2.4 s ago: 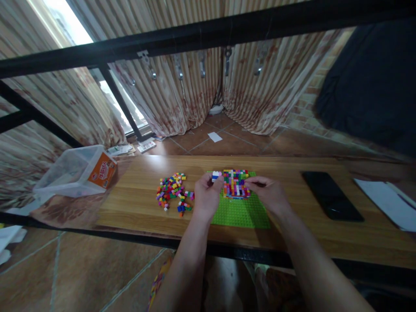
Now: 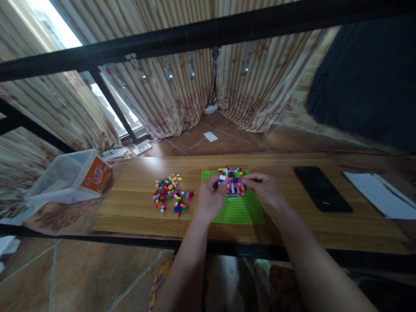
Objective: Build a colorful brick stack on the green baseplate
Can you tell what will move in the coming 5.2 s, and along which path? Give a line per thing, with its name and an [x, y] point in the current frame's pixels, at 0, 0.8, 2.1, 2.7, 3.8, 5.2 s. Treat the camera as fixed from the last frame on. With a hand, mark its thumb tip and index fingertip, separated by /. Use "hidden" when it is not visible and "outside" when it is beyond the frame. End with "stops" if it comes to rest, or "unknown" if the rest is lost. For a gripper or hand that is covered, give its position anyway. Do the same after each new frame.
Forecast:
small cluster of white, blue and pink bricks: [222, 179] [226, 180] [212, 181] [212, 182] [217, 182] [209, 180]
left hand: [228, 181]/[228, 188] [230, 185]/[231, 190] [212, 178]/[212, 182] [211, 178]/[212, 182] [215, 182]/[217, 186] [207, 178]/[208, 180]
right hand: [240, 179]/[242, 180] [239, 176]/[242, 179] [232, 177]/[232, 178] [227, 183]/[224, 186] [227, 180]/[227, 184] [229, 182]/[227, 184]

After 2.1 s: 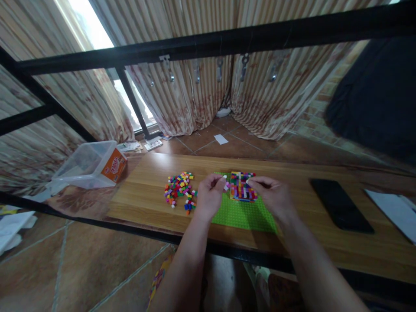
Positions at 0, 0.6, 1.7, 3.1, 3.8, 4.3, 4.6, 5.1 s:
left hand: [227, 179]/[226, 183] [225, 180]/[225, 184] [228, 184]/[230, 188] [221, 179]/[222, 181] [223, 180]/[223, 184] [224, 182]/[226, 186] [230, 185]/[229, 186] [238, 185]/[235, 184]
right hand: [247, 181]/[246, 182] [239, 187]/[236, 189] [240, 183]/[240, 188] [243, 186]/[240, 188] [239, 188]/[236, 188] [239, 187]/[238, 188] [237, 186]/[236, 189] [236, 184]/[234, 187]

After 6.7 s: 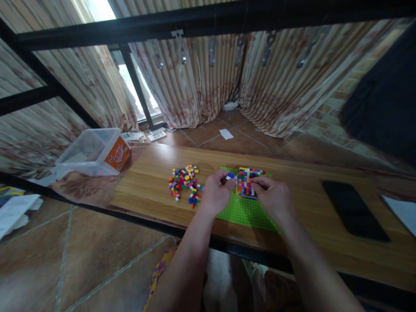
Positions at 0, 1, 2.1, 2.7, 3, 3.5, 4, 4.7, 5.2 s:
small cluster of white, blue and pink bricks: [230, 176] [233, 179] [233, 177] [233, 178] [232, 180] [234, 181] [245, 184] [235, 179] [235, 181]
left hand: [235, 179]/[234, 183] [237, 183]/[238, 186] [235, 177]/[240, 179] [234, 178]/[238, 179] [233, 178]/[237, 181] [235, 180]/[239, 183] [246, 186]/[244, 179] [236, 179]/[235, 176] [234, 179]/[235, 177]
right hand: [251, 183]/[247, 182] [249, 181]/[247, 184] [257, 182]/[254, 184] [246, 184]/[244, 185] [251, 181]/[249, 184] [247, 177]/[250, 188] [246, 178]/[242, 184] [259, 181]/[256, 183] [250, 183]/[247, 184]

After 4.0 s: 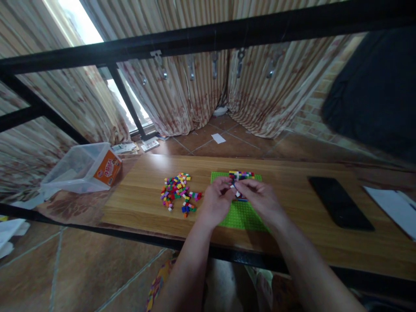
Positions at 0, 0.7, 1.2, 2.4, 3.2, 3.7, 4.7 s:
small cluster of white, blue and pink bricks: [235, 188] [225, 184] [226, 185] [226, 187] [239, 186] [246, 189] hidden
left hand: [236, 190]/[234, 183] [226, 183]/[225, 181] [225, 184]/[225, 182] [224, 186]/[226, 183] [237, 188]/[238, 186] [227, 189]/[229, 186] [223, 190]/[226, 187]
right hand: [235, 183]/[233, 188] [248, 184]/[247, 186] [241, 187]/[239, 188] [242, 186]/[238, 186] [244, 188]/[239, 187] [249, 188]/[247, 188] unknown

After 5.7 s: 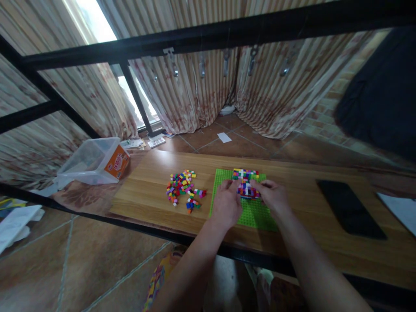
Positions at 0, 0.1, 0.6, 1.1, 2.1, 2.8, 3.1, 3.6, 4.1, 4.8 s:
small bunch of pink, white and green bricks: hidden hidden hidden hidden hidden [196, 186] [212, 184] [236, 182] [244, 181] [231, 178]
left hand: [236, 195]/[242, 180] [237, 196]/[242, 180] [236, 199]/[241, 183] [208, 195]/[213, 185] [189, 203]/[190, 195] [197, 182]/[198, 185] [212, 182]/[214, 183] [238, 183]/[235, 185] [248, 181]/[244, 186] [234, 177]/[229, 184]
right hand: [250, 178]/[257, 191] [250, 178]/[257, 191] [248, 180]/[254, 191] [236, 181]/[238, 189] [199, 192]/[199, 193] [194, 190]/[193, 186] [210, 187]/[208, 191] [233, 186]/[233, 186] [246, 182]/[246, 184] [260, 183]/[258, 184]

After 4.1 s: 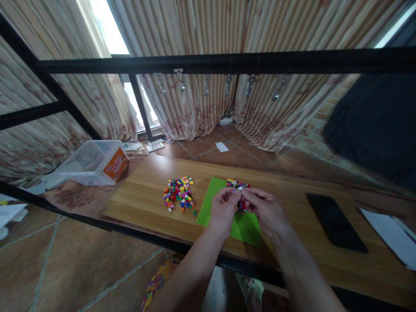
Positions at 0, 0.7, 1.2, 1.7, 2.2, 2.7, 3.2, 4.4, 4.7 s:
small bunch of pink, white and green bricks: [239, 190] [227, 187] [227, 188] [231, 190] [235, 193] [237, 197] [226, 191] [230, 193] [237, 196]
left hand: [243, 190]/[240, 195] [230, 186]/[226, 192] [230, 188]/[227, 192] [233, 190]/[230, 196] [239, 194]/[236, 199] [240, 196]/[239, 201] [230, 190]/[228, 195] [234, 197]/[233, 198] [242, 199]/[238, 199]
right hand: [242, 191]/[241, 193] [254, 193]/[252, 194] [247, 200]/[247, 200] [246, 198]/[247, 200] [245, 196]/[243, 197] [241, 195]/[239, 196] [238, 198]/[237, 200] [242, 199]/[238, 198] [239, 198]/[237, 199]

